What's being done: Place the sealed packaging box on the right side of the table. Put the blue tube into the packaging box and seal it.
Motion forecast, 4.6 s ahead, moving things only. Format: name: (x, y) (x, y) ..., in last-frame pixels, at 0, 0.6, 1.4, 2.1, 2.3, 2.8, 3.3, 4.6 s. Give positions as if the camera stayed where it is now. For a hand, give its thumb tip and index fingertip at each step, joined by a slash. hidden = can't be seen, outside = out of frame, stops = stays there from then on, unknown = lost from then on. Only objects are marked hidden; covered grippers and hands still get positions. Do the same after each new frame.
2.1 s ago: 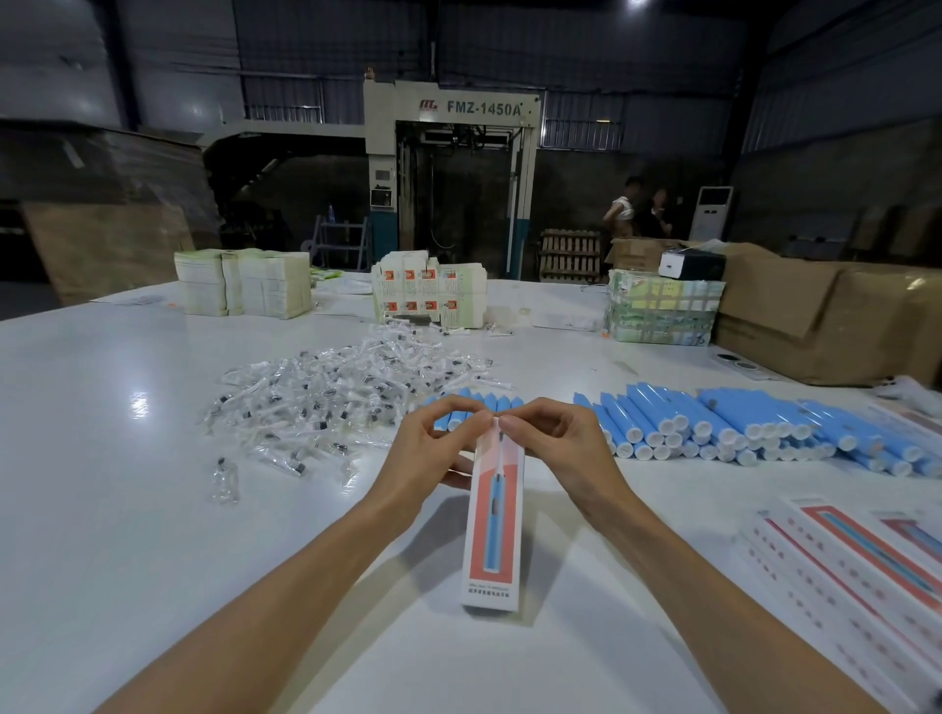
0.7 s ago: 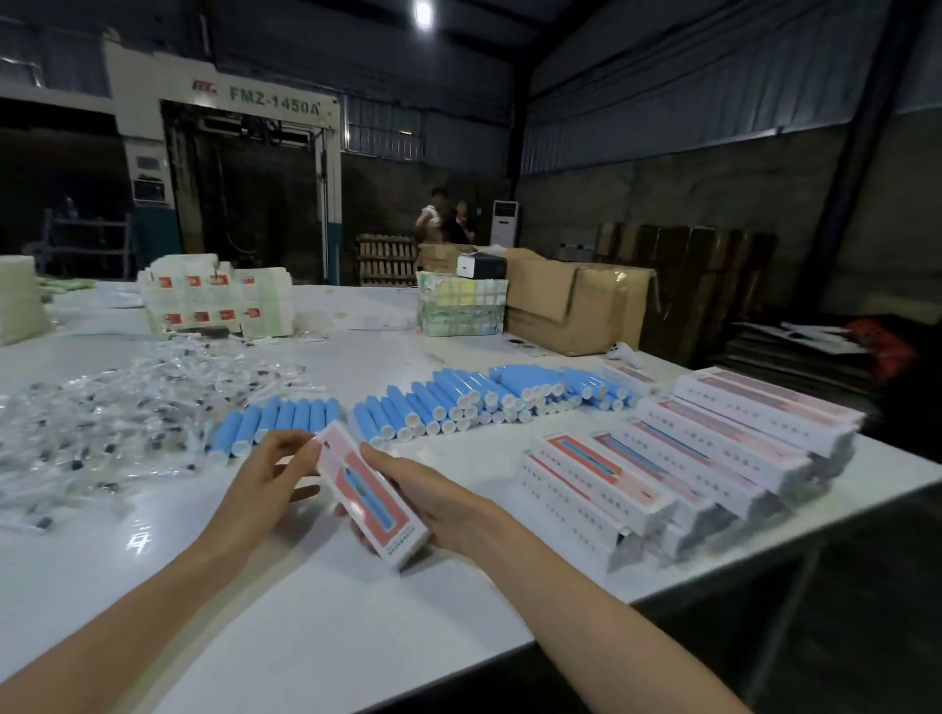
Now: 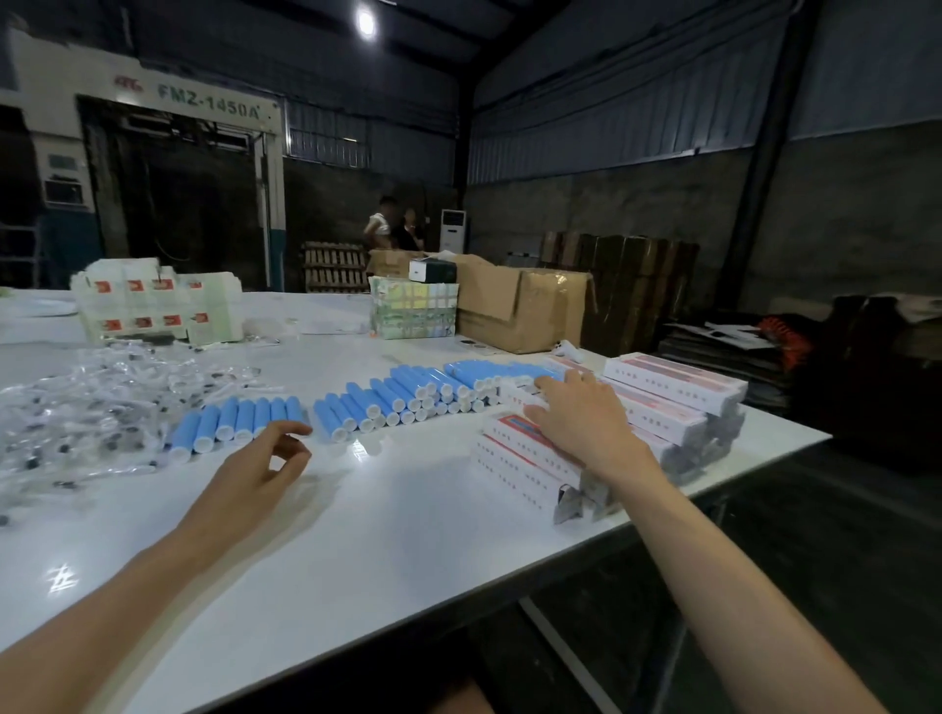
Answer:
white and pink packaging box: (542, 405) (609, 432) (558, 411) hidden hidden hidden hidden hidden
white and pink packaging box: hidden hidden hidden hidden hidden hidden outside (192, 433)
left hand: (303, 455)/(311, 435) (297, 464)/(316, 456) (212, 429)/(211, 428) outside unknown
right hand: (527, 403)/(536, 381) (507, 399)/(528, 384) (240, 417)/(245, 439) (211, 444)/(222, 465) (206, 447)/(224, 467) (200, 451)/(216, 471) (195, 449)/(209, 470) (312, 447)/(314, 428)

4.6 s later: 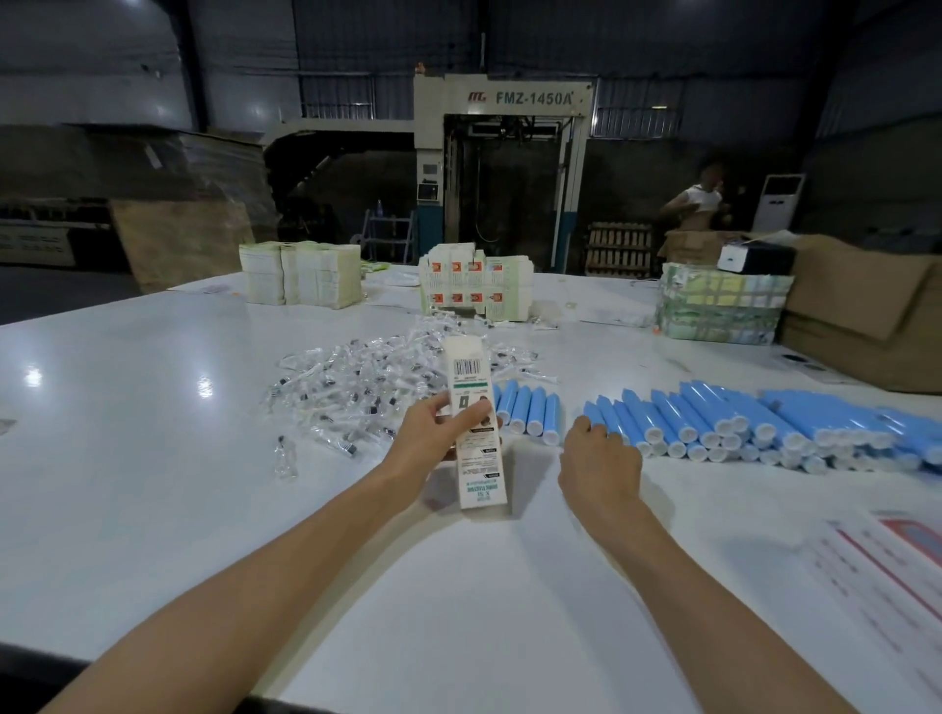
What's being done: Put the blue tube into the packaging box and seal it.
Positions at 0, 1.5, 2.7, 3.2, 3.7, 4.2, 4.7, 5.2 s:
white and pink packaging box: (475, 427) (426, 428) (408, 426) (506, 437) (505, 437) (503, 439) (514, 441) (521, 454)
brush head in clear wrapper: hidden hidden hidden (567, 320) (507, 336) hidden hidden hidden
left hand: (484, 406)/(480, 396) (445, 405)/(445, 389) (423, 403)/(424, 397) (524, 414)/(518, 403) (526, 415)/(522, 405) (523, 415)/(489, 369) (530, 421)/(504, 358) (539, 429)/(513, 369)
right hand: (579, 459)/(584, 439) (518, 355)/(518, 345) (500, 436)/(492, 426) (584, 297)/(608, 281) (505, 338)/(507, 329) (535, 381)/(543, 358) (534, 392)/(528, 366) (561, 369)/(546, 368)

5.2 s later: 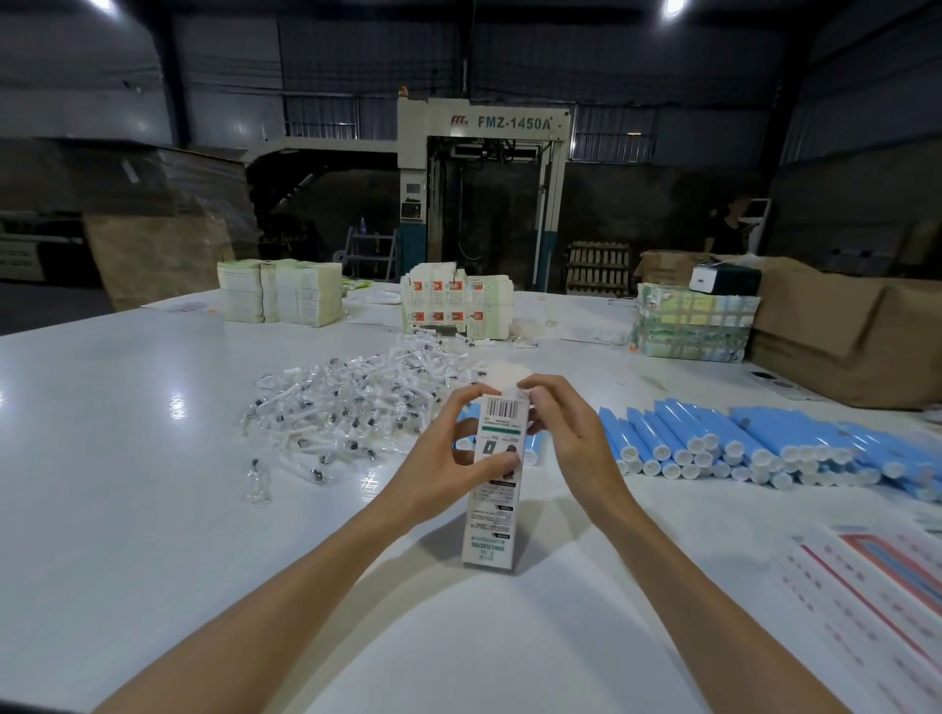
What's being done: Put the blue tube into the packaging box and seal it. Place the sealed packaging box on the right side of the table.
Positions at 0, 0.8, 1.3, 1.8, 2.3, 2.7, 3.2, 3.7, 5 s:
white and pink packaging box: (496, 477) (503, 496) (504, 498) (503, 497) (499, 499) (494, 496) (500, 502) (535, 502) outside
left hand: (515, 450)/(490, 390) (525, 463)/(503, 397) (530, 476)/(497, 394) (527, 467)/(498, 393) (519, 464)/(488, 399) (517, 462)/(487, 395) (520, 465)/(496, 403) (525, 474)/(493, 418) (469, 486)/(485, 479)
right hand: (536, 391)/(522, 390) (542, 382)/(530, 397) (529, 395)/(528, 400) (528, 401)/(521, 403) (515, 423)/(505, 404) (514, 419)/(518, 403) (512, 420)/(511, 411) (521, 436)/(498, 433) (808, 568)/(837, 558)

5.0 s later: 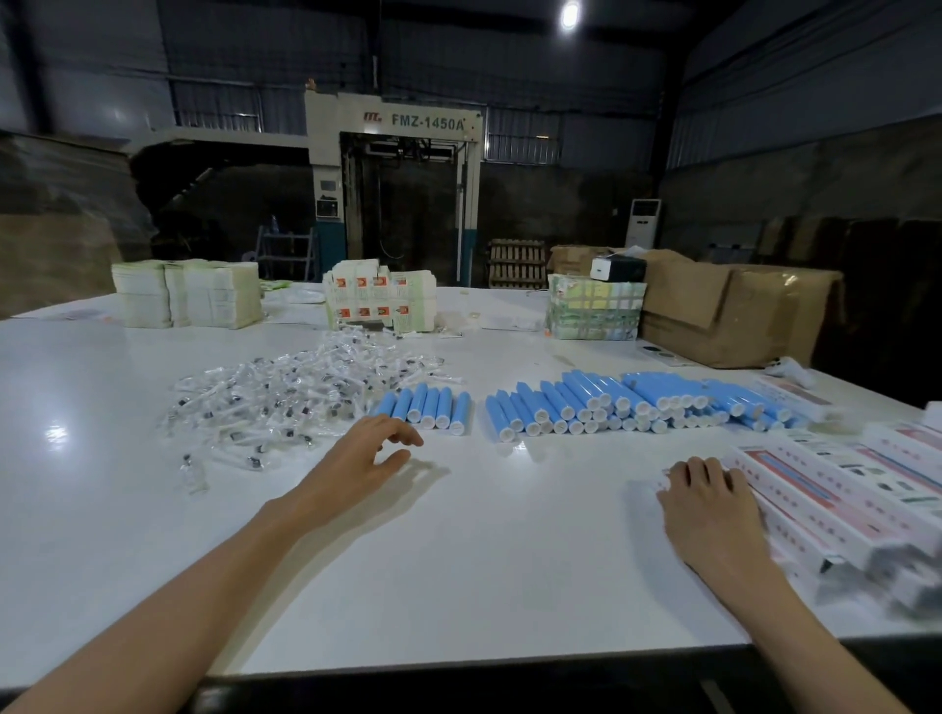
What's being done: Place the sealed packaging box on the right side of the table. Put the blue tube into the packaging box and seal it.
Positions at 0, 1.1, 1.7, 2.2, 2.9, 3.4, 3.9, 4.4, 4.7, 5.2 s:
white and pink packaging box: (758, 537) hidden hidden hidden (675, 487) stops
white and pink packaging box: hidden outside outside (60, 435) (393, 419) (394, 423) (396, 431) (409, 428) (411, 434) (404, 429)
blue tube: (461, 412) (461, 412) (461, 412) (461, 412) (461, 412) (464, 405) (476, 384) (491, 360) (459, 317) (430, 344)
left hand: (403, 454)/(418, 446) outside outside (90, 438)/(57, 421) (376, 396)/(393, 408) (384, 394)/(396, 405) (385, 402)/(400, 405) (406, 411)/(407, 395) (411, 411)/(413, 394) (405, 404)/(410, 391)
right hand: (669, 481)/(690, 473) (365, 468)/(369, 480) (352, 478)/(345, 480) (355, 470)/(348, 472) (428, 443)/(417, 436) (458, 428)/(453, 428) (483, 450)/(483, 436) (492, 337)/(490, 352) (459, 301)/(480, 296) (422, 350)/(430, 343)

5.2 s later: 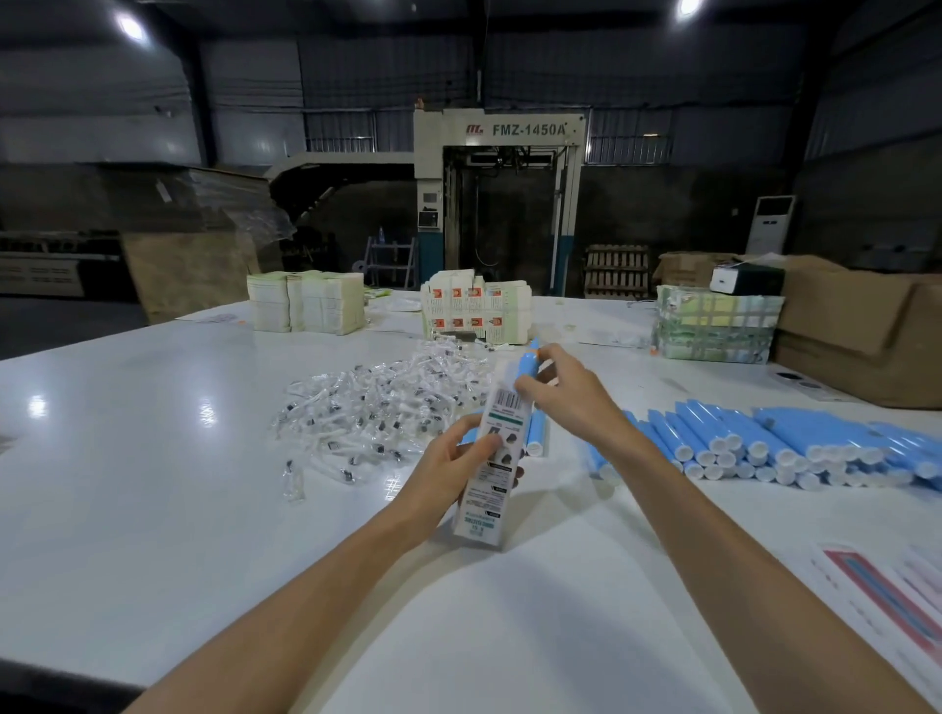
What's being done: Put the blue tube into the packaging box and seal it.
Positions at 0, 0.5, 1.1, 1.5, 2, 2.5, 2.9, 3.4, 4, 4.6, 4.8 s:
white and pink packaging box: (495, 459) (427, 440) (408, 434) (439, 433) (517, 474) (518, 473) (511, 468) (517, 467) (515, 474) (532, 502) (530, 502)
brush head in clear wrapper: hidden hidden hidden (488, 428) (595, 359) (535, 366) hidden hidden hidden hidden hidden
left hand: (497, 433)/(502, 418) (421, 415)/(430, 410) (399, 409)/(409, 409) (431, 412)/(438, 410) (520, 452)/(516, 434) (522, 446)/(519, 430) (512, 444)/(511, 430) (517, 442)/(487, 380) (518, 444)/(503, 388) (539, 469)/(529, 405) (535, 471)/(527, 410)
right hand: (518, 375)/(527, 367) (510, 433)/(500, 424) (427, 453)/(426, 442) (488, 423)/(488, 430) (596, 357)/(623, 326) (534, 367)/(535, 344) (547, 379)/(534, 364) (522, 429)/(533, 383) (520, 429)/(523, 405) (560, 401)/(562, 403) (557, 403)/(555, 404)

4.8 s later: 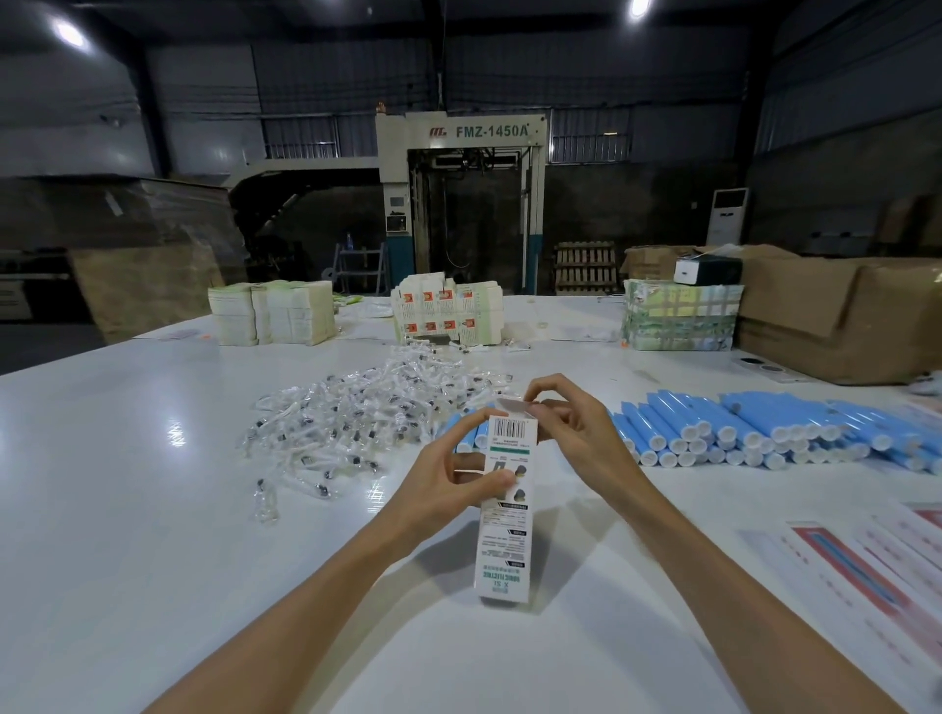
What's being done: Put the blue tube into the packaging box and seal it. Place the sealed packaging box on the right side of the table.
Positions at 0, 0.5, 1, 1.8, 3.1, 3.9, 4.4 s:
white and pink packaging box: (508, 505) (509, 505) (513, 508) (507, 510) (933, 571) (935, 608) (935, 608)
left hand: (512, 472)/(501, 412) (517, 471)/(495, 409) (521, 475)/(499, 399) (513, 470)/(489, 414) (503, 497)/(521, 471) (484, 470)/(487, 486) (378, 445)/(374, 459)
right hand: (530, 403)/(529, 404) (521, 405)/(521, 408) (528, 411)/(524, 413) (517, 427)/(509, 418) (776, 497)/(805, 488) (561, 455)/(569, 479) (465, 464)/(472, 492)

